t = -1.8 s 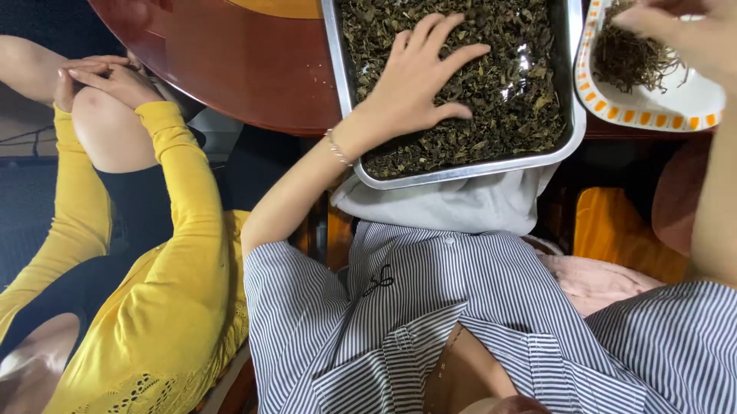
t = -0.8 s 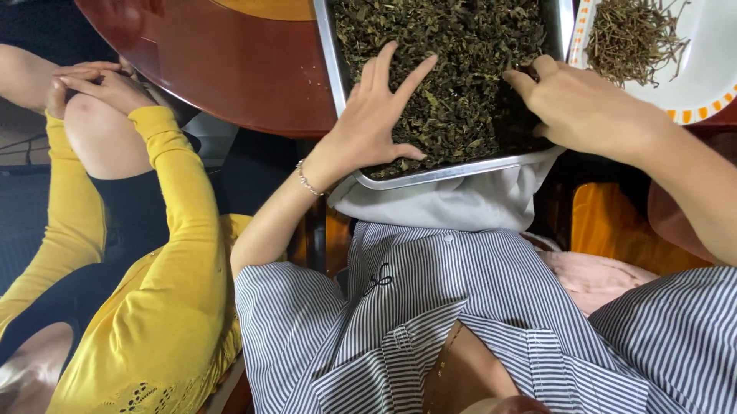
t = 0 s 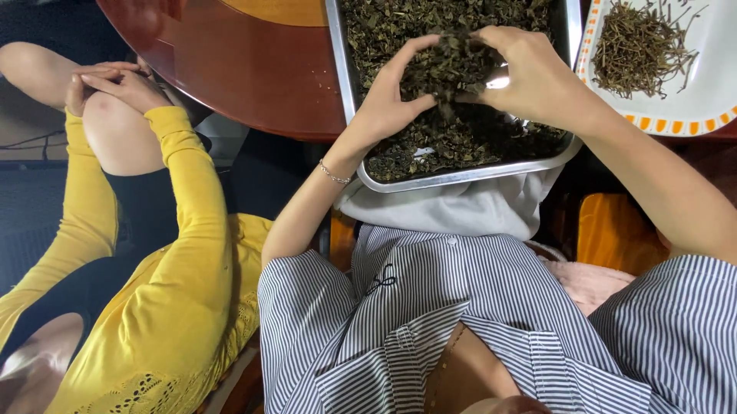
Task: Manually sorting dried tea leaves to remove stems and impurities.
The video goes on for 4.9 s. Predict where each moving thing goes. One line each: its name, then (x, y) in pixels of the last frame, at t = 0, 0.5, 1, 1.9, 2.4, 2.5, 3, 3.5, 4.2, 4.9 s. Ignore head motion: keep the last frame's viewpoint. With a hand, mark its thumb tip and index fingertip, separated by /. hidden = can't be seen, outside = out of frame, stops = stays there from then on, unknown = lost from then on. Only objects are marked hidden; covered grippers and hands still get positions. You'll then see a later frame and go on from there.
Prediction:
handful of dried tea leaves: (455, 66) (436, 79) (432, 81) (420, 86) (428, 83) (429, 83) (429, 84) (423, 89) (433, 70) (428, 71)
left hand: (438, 95)/(442, 40) (418, 67)/(414, 69) (413, 49)/(450, 39) (389, 26)/(452, 44) (388, 29)/(453, 41) (388, 29)/(447, 41) (386, 29)/(458, 42) (386, 30)/(445, 61) (442, 83)/(445, 48) (433, 67)/(421, 43)
right hand: (456, 96)/(459, 49) (446, 87)/(436, 36) (499, 52)/(483, 41) (434, 101)/(426, 82) (459, 84)/(452, 71) (456, 81)/(452, 69) (454, 74)/(452, 66) (419, 63)/(423, 50) (547, 19)/(545, 26) (483, 83)/(485, 75)

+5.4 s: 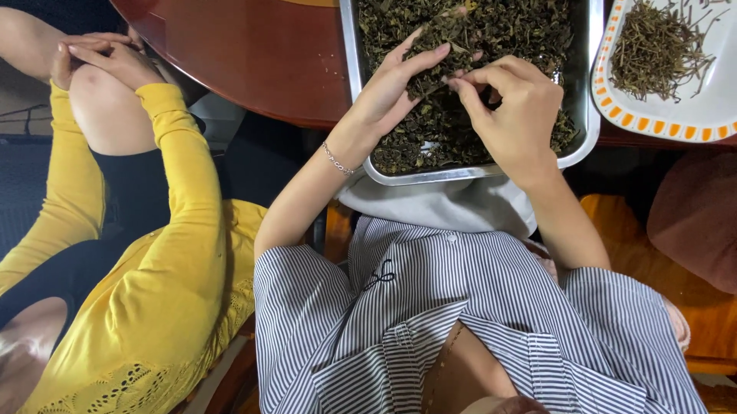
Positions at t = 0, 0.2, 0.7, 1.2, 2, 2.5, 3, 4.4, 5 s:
handful of dried tea leaves: hidden hidden hidden hidden (467, 57) (449, 64) (439, 63) (429, 59) (429, 67)
left hand: (444, 51)/(426, 22) (443, 52)/(422, 24) (459, 62)/(464, 18) (461, 147)/(468, 53) (450, 97)/(455, 20) (423, 37)/(453, 20) (414, 25)/(459, 14) (401, 20)/(451, 17) (407, 19)/(460, 16)
right hand: (453, 75)/(464, 80) (460, 77)/(467, 87) (584, 61)/(576, 64) (512, 124)/(523, 70) (486, 84)/(484, 32) (499, 78)/(487, 54) (493, 61)/(487, 53) (436, 93)/(430, 76) (443, 45)/(443, 45)

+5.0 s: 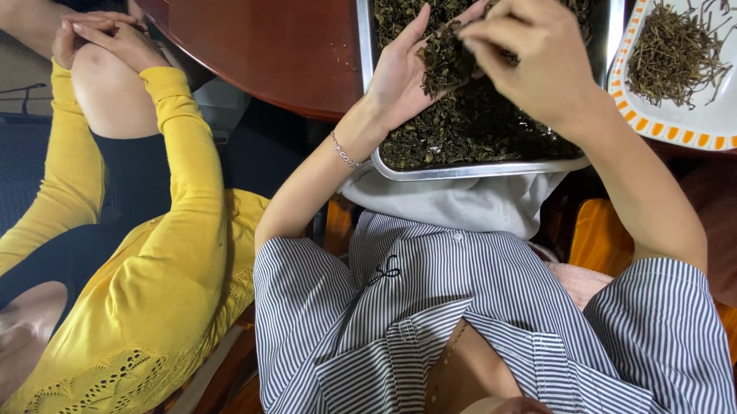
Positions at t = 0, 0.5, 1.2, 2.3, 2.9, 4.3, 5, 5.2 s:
handful of dried tea leaves: (447, 58) (449, 54) (450, 61) (455, 54) (444, 43) (460, 57) hidden hidden
left hand: (426, 7)/(482, 6) (426, 5)/(481, 5) (440, 12)/(489, 4) (460, 38)/(483, 4) (447, 28)/outside (475, 63)/(490, 28) (485, 97)/(494, 60) (484, 98)/(491, 60)
right hand: (463, 35)/(462, 36) (473, 41)/(476, 32) (486, 29)/(481, 28) (507, 31)/(511, 31) (532, 36)/(525, 27) (532, 40)/(536, 44) (501, 75)/(505, 70) (494, 78)/(501, 69)

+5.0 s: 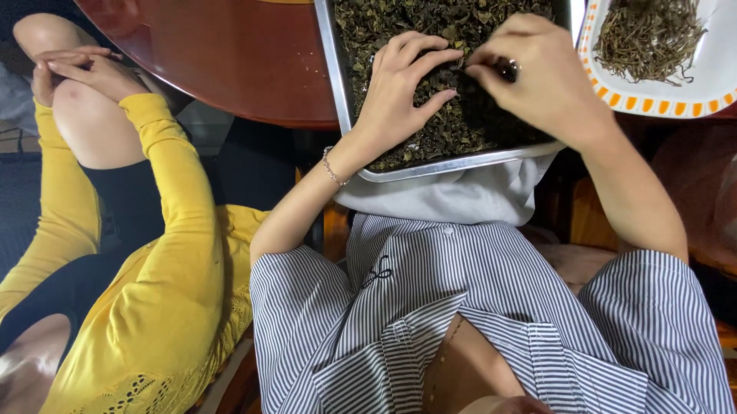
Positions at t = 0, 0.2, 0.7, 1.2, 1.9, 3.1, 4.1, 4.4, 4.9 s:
handful of dried tea leaves: hidden hidden hidden hidden hidden (458, 85) (456, 82) (454, 86) (457, 61)
left hand: (455, 91)/(458, 53) (454, 92)/(456, 53) (465, 86)/(470, 55) (463, 77)/(465, 70) (478, 117)/(481, 58) (439, 117)/(465, 53) (444, 101)/(454, 65) (455, 99)/(458, 68) (455, 85)/(457, 52)
right hand: (468, 67)/(471, 62) (463, 70)/(470, 60) (464, 84)/(475, 78) (456, 71)/(467, 75) (669, 2)/(642, 7) (475, 109)/(464, 41) (483, 96)/(467, 60) (479, 98)/(466, 64) (484, 67)/(465, 37)

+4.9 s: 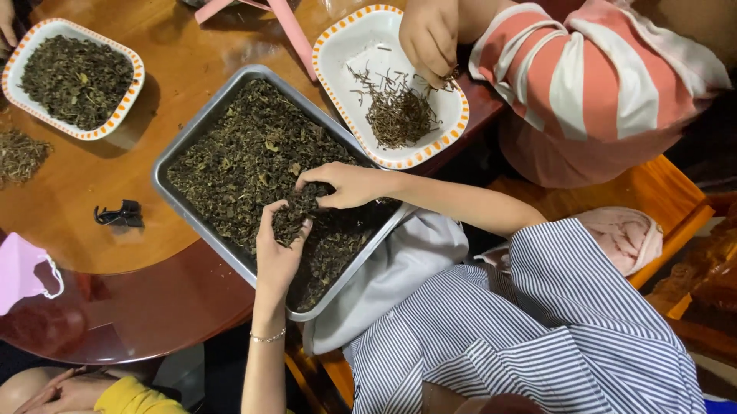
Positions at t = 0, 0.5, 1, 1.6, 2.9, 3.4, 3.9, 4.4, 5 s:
handful of dried tea leaves: (299, 209) (305, 180) (299, 170) (282, 200) (270, 202) (269, 201) (270, 204) (273, 207) (280, 209)
left hand: (308, 222)/(294, 206) (312, 219)/(299, 198) (299, 204)/(264, 172) (272, 197)/(291, 174) (233, 200)/(256, 165) (231, 200)/(256, 164) (234, 201)/(255, 166) (246, 197)/(268, 166) (249, 199)/(273, 171)
right hand: (319, 200)/(295, 195) (294, 167)/(287, 163) (287, 159)/(273, 155) (267, 197)/(254, 195) (282, 185)/(279, 181) (294, 227)/(286, 223) (289, 213)/(284, 210) (294, 217)/(295, 212) (277, 188)/(280, 189)

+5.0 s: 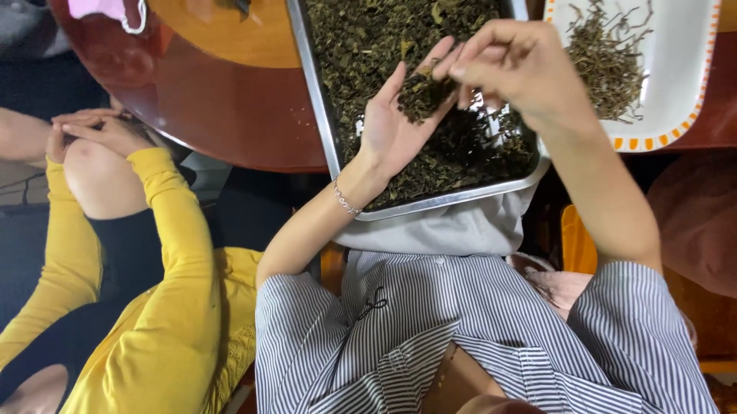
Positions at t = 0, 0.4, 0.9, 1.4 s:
right hand: (451, 70)/(456, 75) (467, 46)/(469, 46) (614, 65)/(621, 65) (443, 82)/(445, 82)

